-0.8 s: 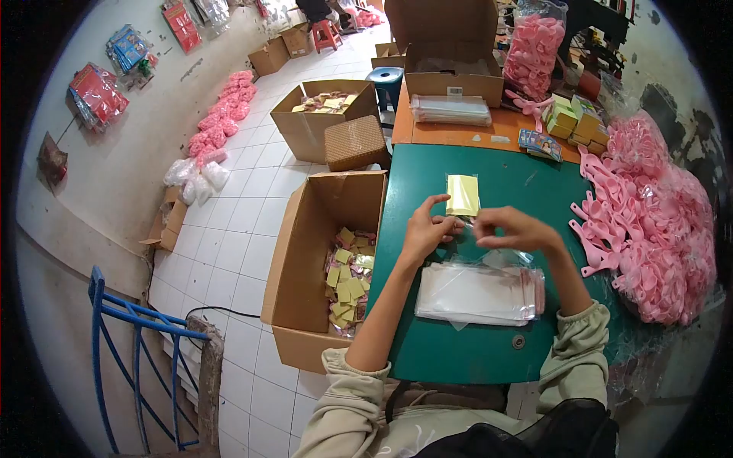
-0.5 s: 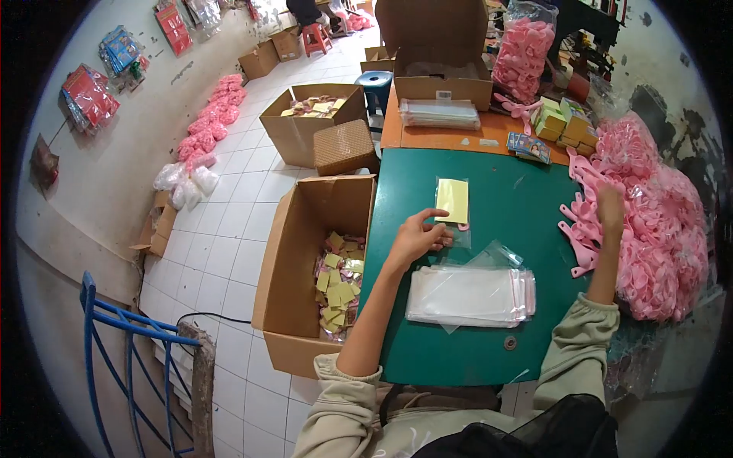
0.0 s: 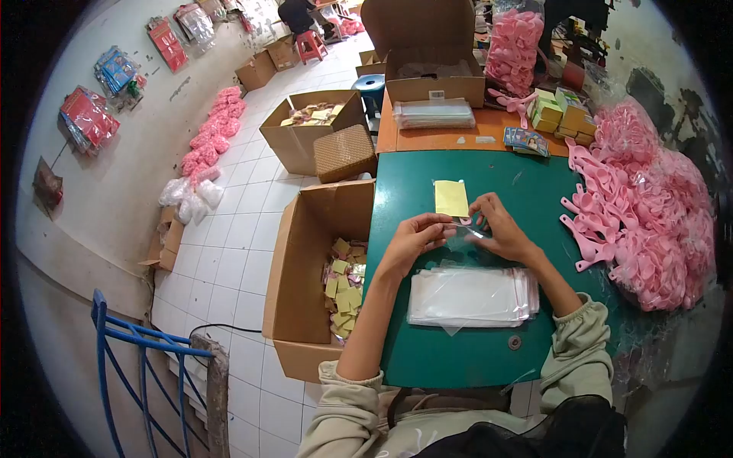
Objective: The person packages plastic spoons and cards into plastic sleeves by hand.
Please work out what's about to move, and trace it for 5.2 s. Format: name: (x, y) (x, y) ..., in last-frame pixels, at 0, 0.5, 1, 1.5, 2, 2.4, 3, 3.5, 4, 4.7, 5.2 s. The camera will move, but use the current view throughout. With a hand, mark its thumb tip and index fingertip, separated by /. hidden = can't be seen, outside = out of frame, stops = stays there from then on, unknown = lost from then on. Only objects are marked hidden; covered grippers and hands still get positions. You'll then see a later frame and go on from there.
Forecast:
clear packet with yellow card and pink spoon: (452, 204) (452, 202) (454, 202) (448, 201) (327, 251) hidden hidden hidden hidden hidden hidden
clear plastic sleeve: (479, 284) (479, 284) (479, 284) (479, 284) (479, 284) (482, 277) (480, 244) (481, 245) (463, 208) (434, 190) (443, 208)
pink plastic spoon: hidden hidden hidden hidden hidden (566, 182) (510, 203) (498, 211) (462, 218) (429, 212) (437, 220)
printed picture card with yellow back: hidden hidden hidden hidden hidden hidden hidden hidden hidden (545, 144) (498, 175)
left hand: (443, 224)/(449, 219) (450, 225)/(446, 223) (448, 223)/(439, 215) (438, 221)/(430, 197) (433, 222)/(411, 224) (488, 262)/(480, 244) (483, 233)/(473, 216) (481, 229)/(478, 214) (467, 182)/(479, 196) (439, 165)/(455, 176) (455, 174)/(467, 188)
right hand: (469, 239)/(472, 212) (477, 220)/(479, 219) (474, 216)/(481, 211) (492, 204)/(492, 189) (567, 202)/(565, 197) (570, 166)/(572, 162) (525, 181)/(530, 172) (510, 188)/(515, 178) (493, 192)/(492, 190) (558, 138)/(561, 141) (519, 163)/(518, 158)

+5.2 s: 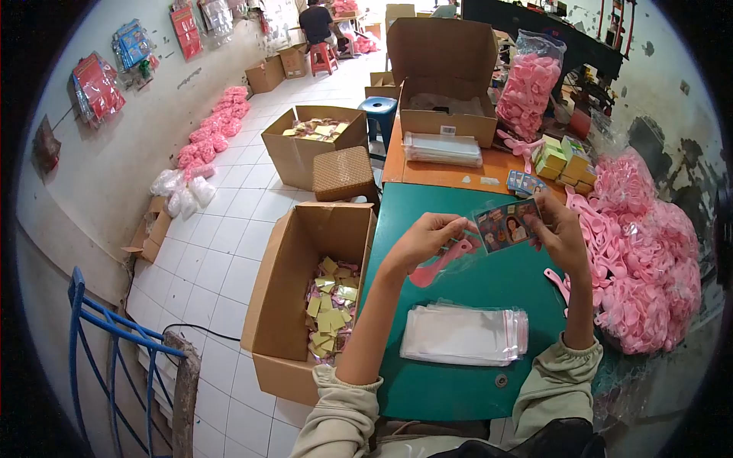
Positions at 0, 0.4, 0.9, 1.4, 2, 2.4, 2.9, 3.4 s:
clear plastic sleeve: (454, 252) (458, 255) (468, 268) (486, 236) (461, 260) stops
pink plastic spoon: (442, 261) (443, 262) (455, 278) (479, 248) (472, 257) (467, 261) (462, 267) (468, 268)
printed picture card with yellow back: (507, 224) (507, 232) (488, 259) (483, 228) (457, 236) (456, 239) stops
left hand: (467, 218)/(474, 232) (469, 218)/(475, 235) (488, 245)/(485, 236) (452, 244)/(456, 206) (437, 269)/(432, 250) (437, 269)/(437, 254) (442, 267)/(441, 248) (448, 274)/(459, 270)
right hand: (529, 215)/(529, 209) (527, 223)/(528, 216) (492, 261)/(500, 251) (510, 235)/(521, 238) (462, 284)/(460, 269) (455, 295)/(457, 287) (475, 305)/(479, 298) (573, 256)/(575, 241)

